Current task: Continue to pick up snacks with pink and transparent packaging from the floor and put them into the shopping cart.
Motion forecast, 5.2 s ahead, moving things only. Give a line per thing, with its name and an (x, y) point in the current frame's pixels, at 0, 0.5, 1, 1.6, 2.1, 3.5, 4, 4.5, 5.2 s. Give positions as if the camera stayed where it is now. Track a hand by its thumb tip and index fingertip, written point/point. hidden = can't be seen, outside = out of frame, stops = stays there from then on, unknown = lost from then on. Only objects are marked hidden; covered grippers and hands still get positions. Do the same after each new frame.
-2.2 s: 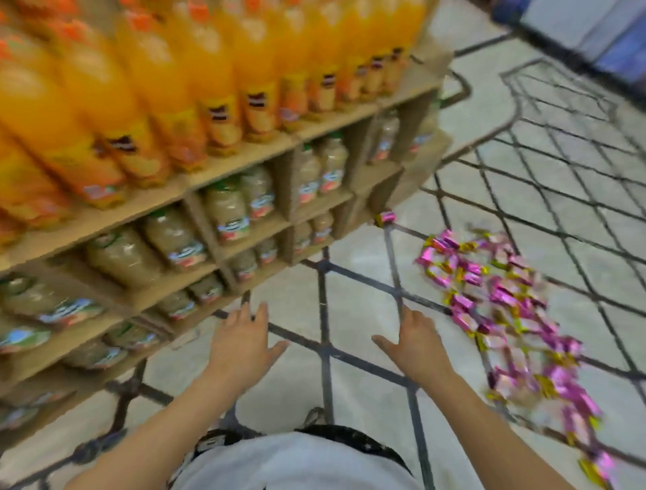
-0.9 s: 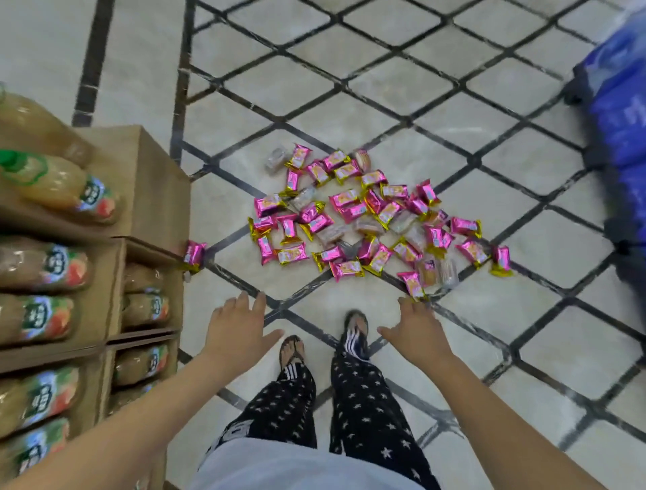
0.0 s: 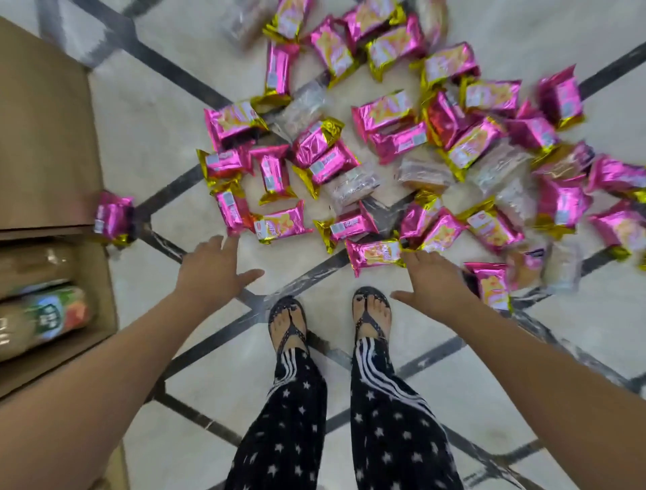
pink and gold snack packet: (280, 223) (286, 219) (284, 177) hidden hidden hidden hidden hidden outside
pink and gold snack packet: (373, 254) (367, 256) (365, 211) hidden hidden hidden hidden hidden outside
left hand: (263, 268)/(235, 235) (284, 239)/(267, 212) (302, 190)/(273, 188) unknown
right hand: (388, 290)/(402, 249) (378, 279)/(382, 250) (351, 224)/(374, 223) unknown

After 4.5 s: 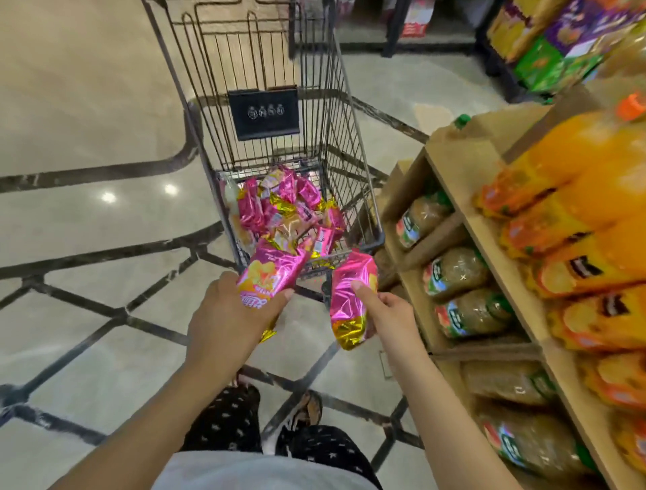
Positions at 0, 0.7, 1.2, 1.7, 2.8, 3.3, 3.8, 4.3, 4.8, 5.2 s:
pink and gold snack packet: (271, 278) (260, 131) hidden hidden hidden hidden hidden hidden hidden hidden
pink and gold snack packet: (352, 297) (312, 177) hidden hidden hidden hidden hidden hidden hidden hidden
left hand: (289, 288)/(248, 291) (267, 140)/(242, 134) (257, 270)/(271, 234) outside outside outside unknown
right hand: (350, 280)/(363, 309) (315, 165)/(320, 193) (281, 316)/(317, 347) outside outside unknown

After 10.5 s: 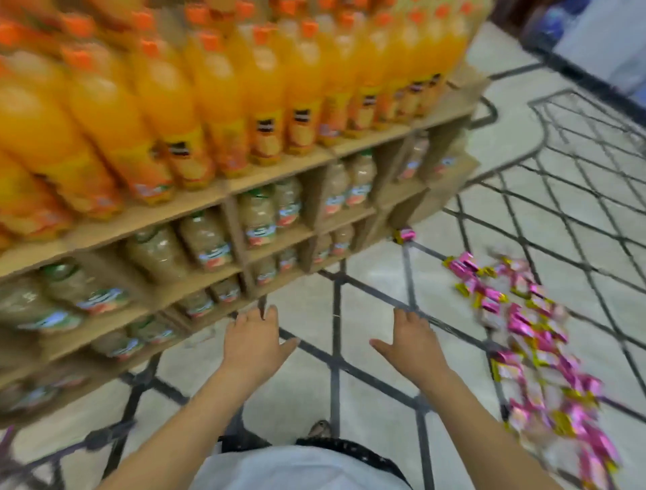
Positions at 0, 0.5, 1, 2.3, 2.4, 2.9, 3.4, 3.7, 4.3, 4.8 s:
pink and gold snack packet: (457, 268) (457, 268) (457, 268) (457, 268) (457, 268) (455, 266) (483, 235) (524, 195) (585, 137) (564, 155)
pink and gold snack packet: (470, 286) (470, 286) (470, 286) (470, 286) (470, 286) (467, 282) (505, 250) (551, 207) (624, 151) (602, 153)
left hand: (301, 334)/(273, 308) (442, 306)/(427, 272) (470, 226)/(461, 205) (486, 237)/(478, 227) (477, 244)/(470, 235) (451, 268)/(451, 261) (482, 237)/(473, 232) (525, 197)/(513, 195) (587, 139)/(572, 143) (562, 158)/(559, 166)
right hand: (370, 333)/(394, 311) (491, 349)/(518, 345) (515, 269)/(539, 281) (512, 256)/(518, 270) (496, 262)/(501, 276) (462, 279)/(464, 289) (500, 251)/(506, 254) (546, 209)/(551, 211) (621, 155)/(626, 160) (598, 153)/(601, 163)

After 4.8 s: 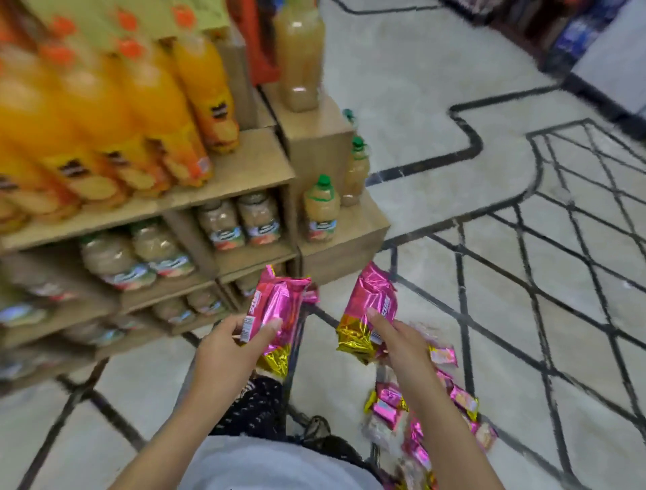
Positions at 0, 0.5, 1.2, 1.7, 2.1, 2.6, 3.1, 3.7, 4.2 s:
pink and gold snack packet: (274, 316) outside outside outside hidden hidden hidden hidden hidden
pink and gold snack packet: (366, 312) (111, 353) outside outside outside hidden hidden hidden hidden
left hand: (273, 319)/(261, 336) outside outside unknown
right hand: (367, 309)/(368, 330) (89, 355)/(118, 363) outside outside outside unknown

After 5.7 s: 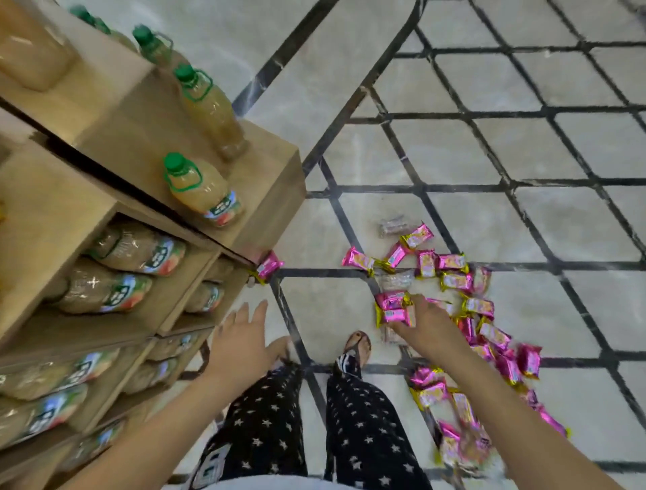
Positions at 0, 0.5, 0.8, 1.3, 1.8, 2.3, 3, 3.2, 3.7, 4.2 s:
pink and gold snack packet: (268, 267) (268, 267) (268, 267) (276, 273) (288, 255) (268, 234) (216, 395) outside outside outside
pink and gold snack packet: (359, 261) (359, 261) (359, 261) (356, 261) (335, 246) (333, 225) (324, 309) (264, 395) outside outside
left hand: (289, 331)/(262, 295) (281, 292)/(262, 277) (282, 282)/(268, 267) (285, 269)/(270, 274) (294, 249)/(284, 255) (273, 223)/(260, 229) (206, 390)/(190, 391) outside outside outside
right hand: (389, 320)/(412, 298) (365, 293)/(380, 286) (354, 286)/(365, 276) (353, 267)/(364, 265) (332, 246)/(343, 249) (328, 221)/(346, 228) (319, 306)/(343, 318) (251, 396)/(295, 394) outside outside

